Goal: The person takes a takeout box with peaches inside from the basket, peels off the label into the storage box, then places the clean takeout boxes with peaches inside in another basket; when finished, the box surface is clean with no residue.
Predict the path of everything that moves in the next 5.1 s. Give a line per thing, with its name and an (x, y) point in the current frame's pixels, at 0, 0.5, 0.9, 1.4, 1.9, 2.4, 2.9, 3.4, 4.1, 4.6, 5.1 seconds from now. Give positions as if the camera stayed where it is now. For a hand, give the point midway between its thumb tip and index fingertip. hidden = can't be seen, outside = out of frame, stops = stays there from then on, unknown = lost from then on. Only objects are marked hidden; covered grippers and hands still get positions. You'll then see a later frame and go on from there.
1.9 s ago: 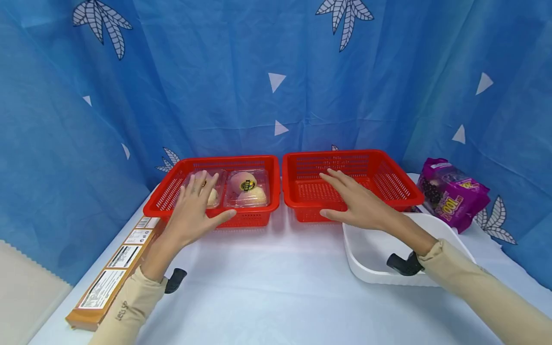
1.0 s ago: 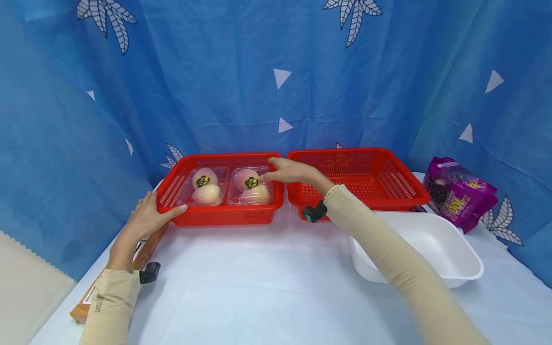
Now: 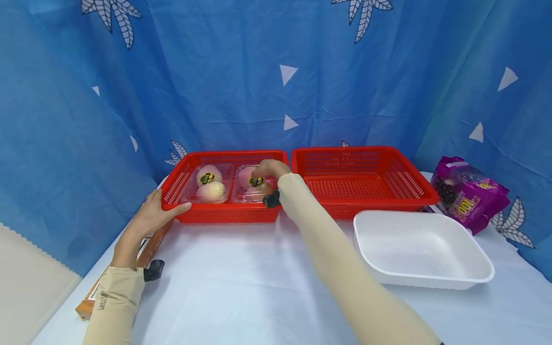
clear plastic box of peaches: (254, 185) (252, 184) (251, 184) (252, 182) (256, 180) (259, 166) (274, 168) (291, 214) (303, 252) stops
black and gold label: (256, 180) (253, 181) (251, 180) (246, 179) (249, 179) (256, 161) (274, 165) (298, 212) (313, 250) (312, 254) (312, 247)
right hand: (255, 174) (258, 181) (257, 179) (257, 175) (260, 172) (269, 152) (286, 150) (300, 191) (303, 226) (296, 232) (299, 227)

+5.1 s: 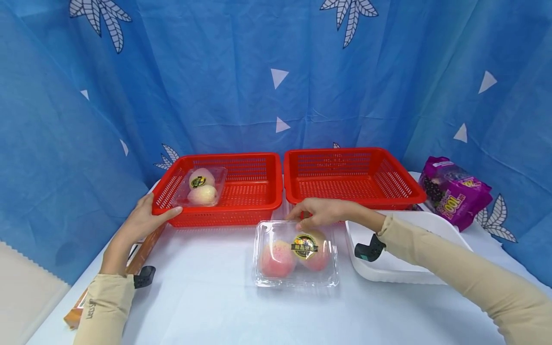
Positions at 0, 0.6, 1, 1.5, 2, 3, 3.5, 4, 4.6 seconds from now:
left hand: (164, 201) (164, 201) (164, 201) (199, 197) (272, 236) (278, 239) unknown
right hand: (291, 227) (294, 228) (296, 227) (300, 231) (304, 236) stops

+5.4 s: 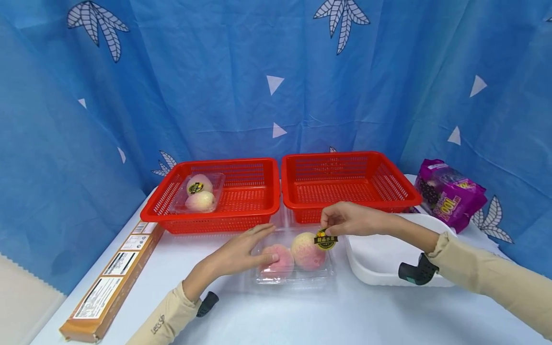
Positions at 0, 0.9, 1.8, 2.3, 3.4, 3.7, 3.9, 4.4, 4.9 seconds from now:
black and gold label: (325, 240) (367, 242) (373, 251) stops
right hand: (327, 236) (369, 238) (370, 248) (369, 250) (378, 251) stops

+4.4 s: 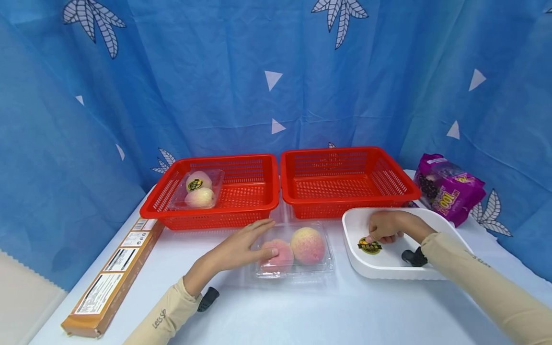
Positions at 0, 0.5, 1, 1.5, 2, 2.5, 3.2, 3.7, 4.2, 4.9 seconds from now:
clear plastic box of peaches: (292, 250) (293, 250) (293, 250) (293, 250) (293, 249) (293, 250) (293, 250) (293, 251) (294, 255) (297, 266)
right hand: (376, 246) (376, 246) (377, 245) (378, 243) (353, 231) (312, 226) (295, 230) (295, 233) (299, 239) (305, 248)

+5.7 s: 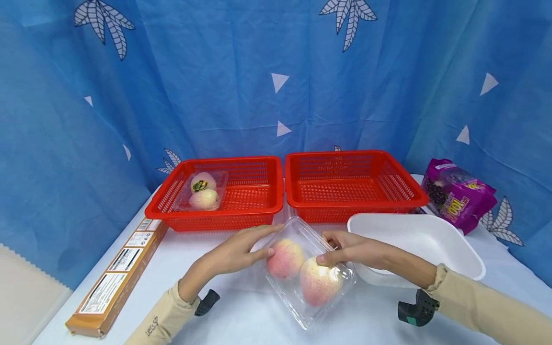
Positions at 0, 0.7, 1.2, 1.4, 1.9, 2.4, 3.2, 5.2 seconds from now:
clear plastic box of peaches: (304, 272) (322, 250) (337, 224) (341, 208) (344, 188) (354, 172) (360, 160) (356, 181)
left hand: (279, 242) (278, 199) (292, 198) (294, 197) (293, 198) (294, 198) stops
right hand: (321, 260) (341, 236) (357, 217) (363, 203) (368, 188) (376, 171) (378, 157) (379, 180)

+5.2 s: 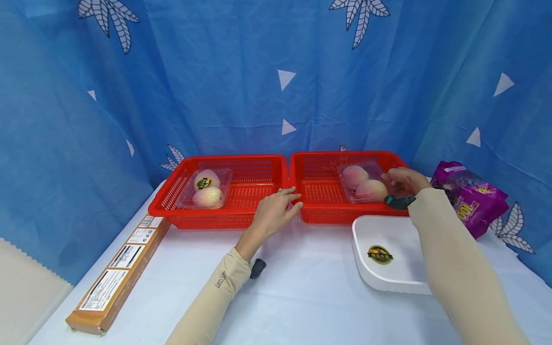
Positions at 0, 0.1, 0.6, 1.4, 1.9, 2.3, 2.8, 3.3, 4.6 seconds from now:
clear plastic box of peaches: (205, 190) (205, 190) (205, 190) (205, 190) (205, 190) (205, 190) (205, 190) (205, 190) (224, 187)
left hand: (302, 201) (302, 201) (302, 201) (242, 181) (169, 186) stops
right hand: (387, 182) (387, 183) (387, 181) (387, 161) (338, 139) (287, 142) (246, 158) (225, 176) (233, 185)

